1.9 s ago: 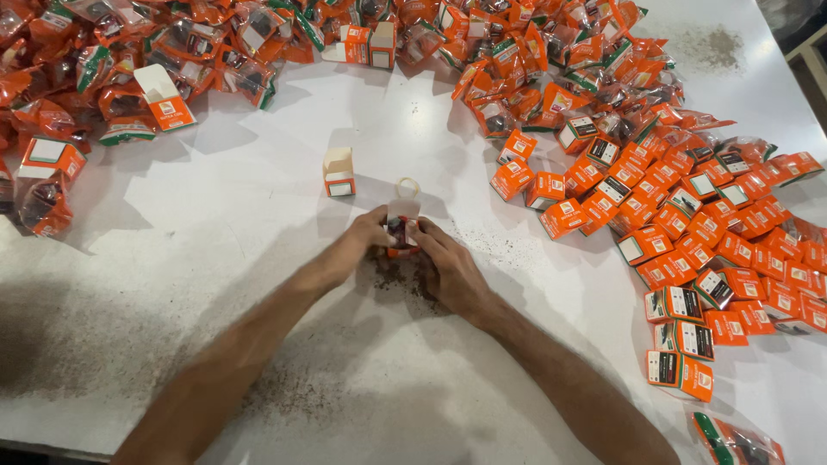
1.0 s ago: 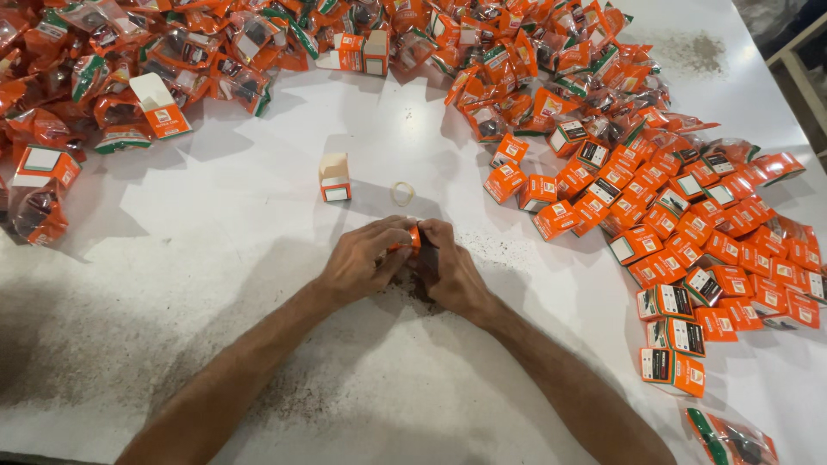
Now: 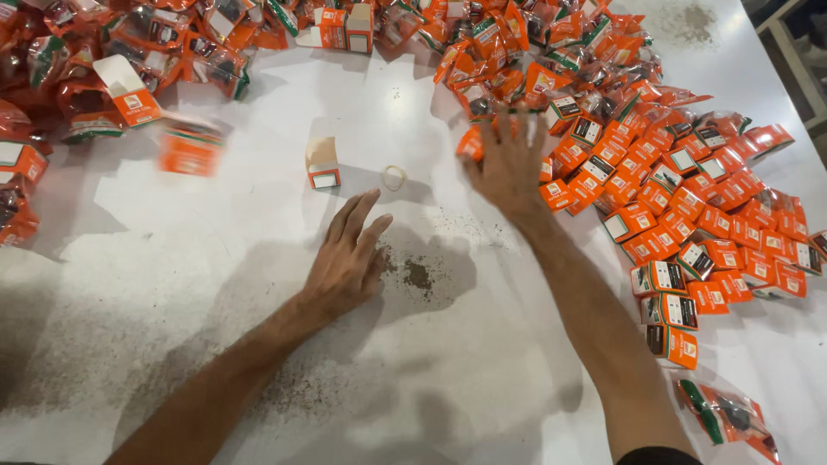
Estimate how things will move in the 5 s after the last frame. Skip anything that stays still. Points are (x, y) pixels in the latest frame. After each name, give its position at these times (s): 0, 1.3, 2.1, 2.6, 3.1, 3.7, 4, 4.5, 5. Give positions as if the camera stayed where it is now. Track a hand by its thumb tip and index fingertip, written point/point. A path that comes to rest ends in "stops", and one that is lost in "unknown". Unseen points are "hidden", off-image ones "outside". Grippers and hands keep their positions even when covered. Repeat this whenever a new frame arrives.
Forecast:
small orange carton: (473, 145) (530, 145) stops
small orange carton: (323, 167) (453, 188) (434, 249) (423, 221) (416, 224) (410, 221) (417, 226) (428, 228) (463, 195)
orange and green plastic pouch: hidden (488, 92) (433, 223) (419, 214) (413, 215) (409, 218) hidden hidden hidden
left hand: (379, 252)/(387, 215) (487, 116)/(509, 102) (420, 243)/(407, 238) (427, 225)/(419, 208) (409, 212)/(401, 188) (403, 203)/(410, 206) (406, 224)/(417, 204) (415, 241)/(419, 230) (396, 219)/(401, 191)
right hand: (460, 153)/(483, 120) (453, 214)/(484, 165) (421, 253)/(419, 225) (426, 239)/(424, 197) (426, 246)/(428, 201) (434, 248)/(414, 210) (426, 249)/(427, 218) (432, 252)/(438, 210) (454, 219)/(466, 174)

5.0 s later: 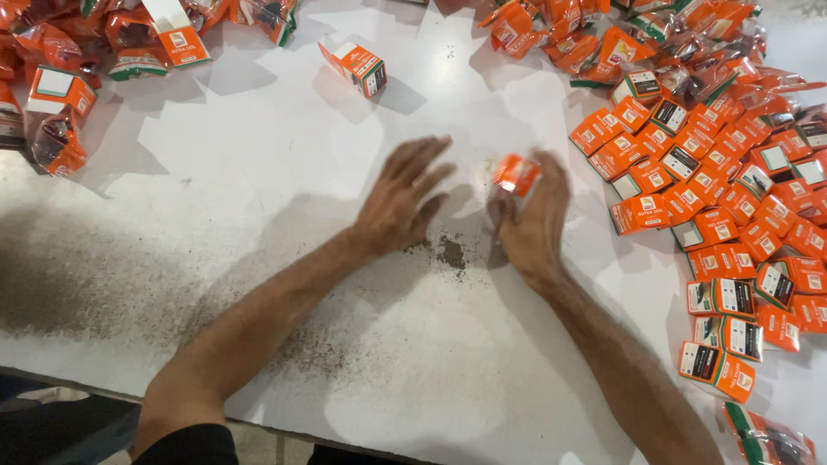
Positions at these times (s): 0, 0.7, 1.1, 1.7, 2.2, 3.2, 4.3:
small orange carton: (514, 178) (577, 135) stops
small orange carton: (362, 70) (519, 172) (491, 174) (466, 192) (471, 206) (455, 194) (469, 200)
orange and green plastic pouch: (514, 28) (514, 28) (505, 19) (421, 127) (459, 191) (454, 190) hidden
left hand: (438, 197)/(447, 167) (480, 193)/(515, 156) (519, 63)/(549, 8) (428, 146)/(433, 109) (467, 215)/(466, 189) (439, 174)/(455, 180) (455, 214)/(460, 207)
right hand: (501, 204)/(522, 155) (505, 182)/(514, 158) (485, 191)/(518, 146) (459, 219)/(468, 177) (464, 222)/(468, 183) (470, 225)/(465, 181) (469, 225)/(485, 187)

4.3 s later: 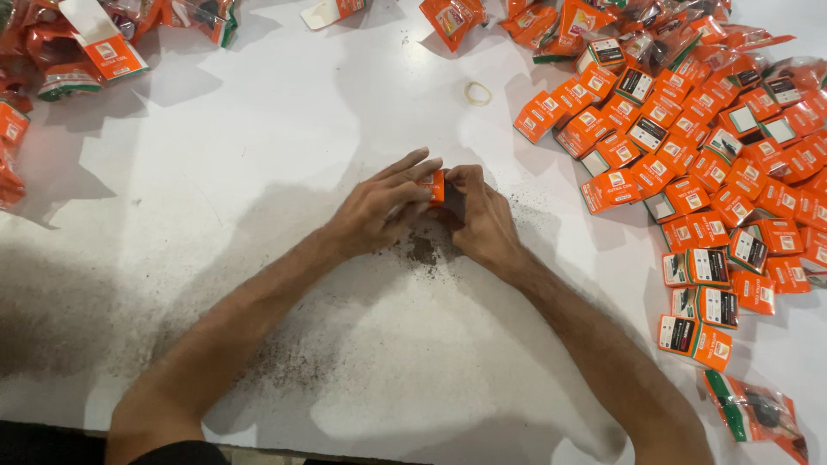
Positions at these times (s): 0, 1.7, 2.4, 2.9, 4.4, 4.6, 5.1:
small orange carton: (439, 190) (510, 123) stops
small orange carton: (111, 52) (438, 177) (450, 193) (436, 188) (430, 189) (432, 185) (436, 185)
orange and green plastic pouch: (204, 15) (209, 9) (431, 180) (423, 184) hidden hidden hidden
left hand: (426, 206)/(430, 198) (224, 27)/outside (432, 205)/(441, 179) (426, 182)/(419, 168) (424, 203)/(431, 179) (423, 196)/(427, 183) (420, 192)/(425, 178)
right hand: (443, 215)/(454, 175) (428, 198)/(440, 160) (438, 209)/(435, 173) (432, 211)/(439, 165) (439, 211)/(454, 171) (435, 210)/(451, 172) (434, 210)/(444, 173)

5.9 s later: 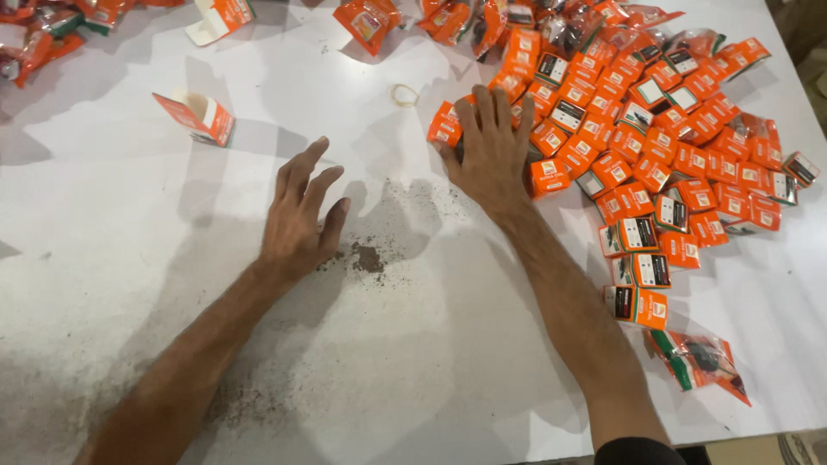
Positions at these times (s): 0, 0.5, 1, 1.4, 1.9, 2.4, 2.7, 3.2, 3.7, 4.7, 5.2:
small orange carton: (448, 125) (473, 94) (476, 81) stops
small orange carton: (199, 118) (199, 118) (391, 172) (386, 165) (367, 182) (373, 187) (373, 192) (357, 189) (360, 191) (431, 117) (448, 97)
small orange carton: (227, 14) (227, 14) (227, 14) (227, 14) (227, 14) (227, 14) (227, 14) (227, 14) (227, 14) (227, 14) (248, 1)
orange and green plastic pouch: (367, 22) (367, 22) (367, 22) (368, 12) (323, 171) (359, 180) (360, 188) hidden hidden hidden hidden
left hand: (345, 201)/(339, 170) (241, 118)/(138, 88) (391, 128)/(372, 84) (394, 40)/outside (336, 181)/(318, 174) (367, 198)/(356, 191) (359, 190)/(356, 181) (353, 183)/(354, 176) (347, 181)/(353, 163) (349, 195)/(338, 157) (263, 24)/outside
right hand: (434, 143)/(461, 104) (457, 139)/(473, 97) (386, 183)/(395, 128) (403, 196)/(396, 136) (371, 212)/(364, 174) (374, 217)/(367, 178) (369, 218)/(363, 174) (378, 211)/(361, 172) (373, 217)/(367, 186) (405, 171)/(419, 124) (379, 187)/(390, 129)

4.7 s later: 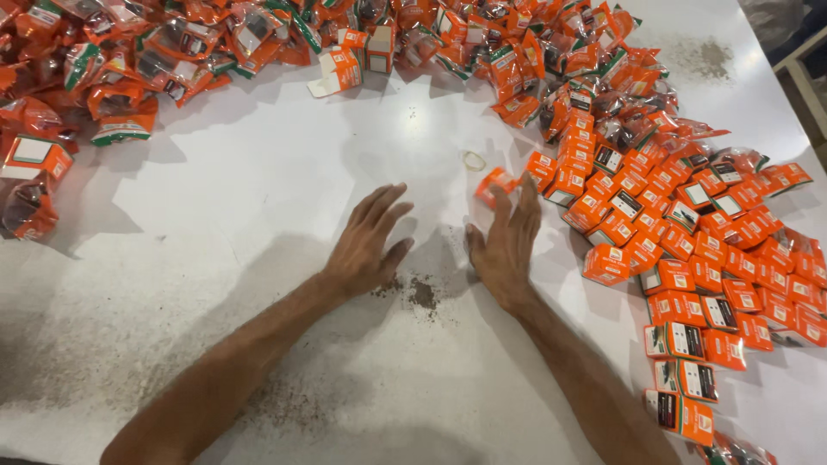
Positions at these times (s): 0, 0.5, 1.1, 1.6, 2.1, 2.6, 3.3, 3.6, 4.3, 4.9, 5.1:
small orange carton: (496, 186) (515, 169) stops
small orange carton: (340, 70) (362, 73) (460, 216) (438, 222) (432, 254) (429, 240) (430, 233) (437, 241) (432, 232) stops
orange and green plastic pouch: hidden hidden (415, 44) (397, 151) (424, 240) (422, 225) (420, 216) (434, 228) (423, 221) stops
left hand: (412, 239)/(411, 205) (369, 91)/(367, 50) (436, 58)/(432, 14) (397, 157)/(392, 148) (412, 251)/(421, 228) (431, 239)/(423, 218) (427, 229)/(419, 223) (441, 242)/(428, 232) (420, 229)/(418, 217) (425, 216)/(417, 210) (423, 223)/(416, 214)
right hand: (466, 228)/(488, 190) (439, 238)/(460, 190) (452, 229)/(468, 198) (439, 245)/(460, 194) (421, 274)/(428, 221) (432, 258)/(431, 210) (425, 263)/(432, 210) (428, 266)/(434, 208) (432, 260)/(434, 209) (436, 260)/(443, 196) (437, 259)/(448, 198)

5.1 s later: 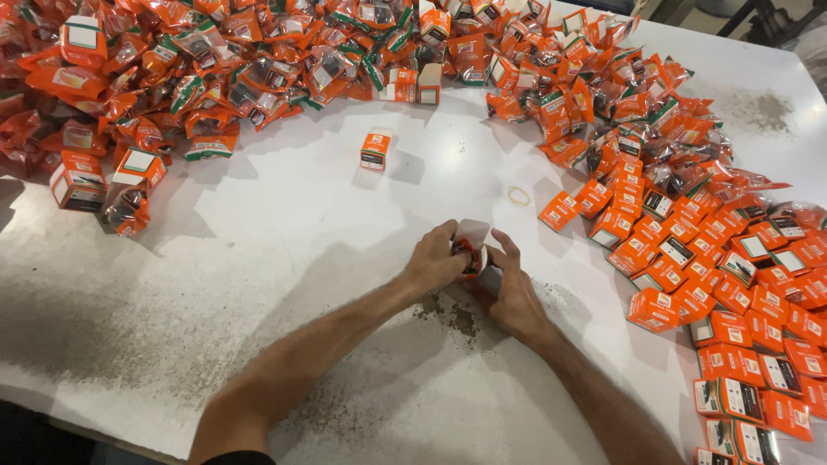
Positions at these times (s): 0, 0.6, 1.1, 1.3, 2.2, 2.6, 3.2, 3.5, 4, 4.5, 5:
small orange carton: (474, 258) (459, 258) (460, 261) (460, 262) (476, 265) (469, 262) (557, 223) stops
small orange carton: hidden (486, 164) (486, 164) (486, 164) (486, 164) (486, 164) (514, 179) (491, 240) (480, 250) (475, 254) (472, 256)
bunch of orange and green plastic pouches: hidden hidden hidden hidden hidden (234, 102) (234, 102) (234, 102) (234, 102) (216, 102) (312, 133)
left hand: (467, 254)/(461, 245) (454, 248)/(460, 249) (453, 246)/(459, 249) (453, 245)/(457, 246) (465, 280)/(467, 267) (454, 292)/(471, 267) (503, 202)/(501, 166) (374, 175)/(370, 135) (276, 131)/(239, 85) (238, 93)/(192, 54) (352, 145)/(317, 118)
right hand: (478, 291)/(495, 231) (477, 289)/(471, 246) (473, 294)/(469, 250) (471, 291)/(469, 250) (476, 298)/(488, 265) (471, 288)/(480, 237) (501, 246)/(515, 218) (476, 266)/(493, 236) (470, 276)/(487, 247) (470, 283)/(488, 254) (466, 280)/(484, 243)

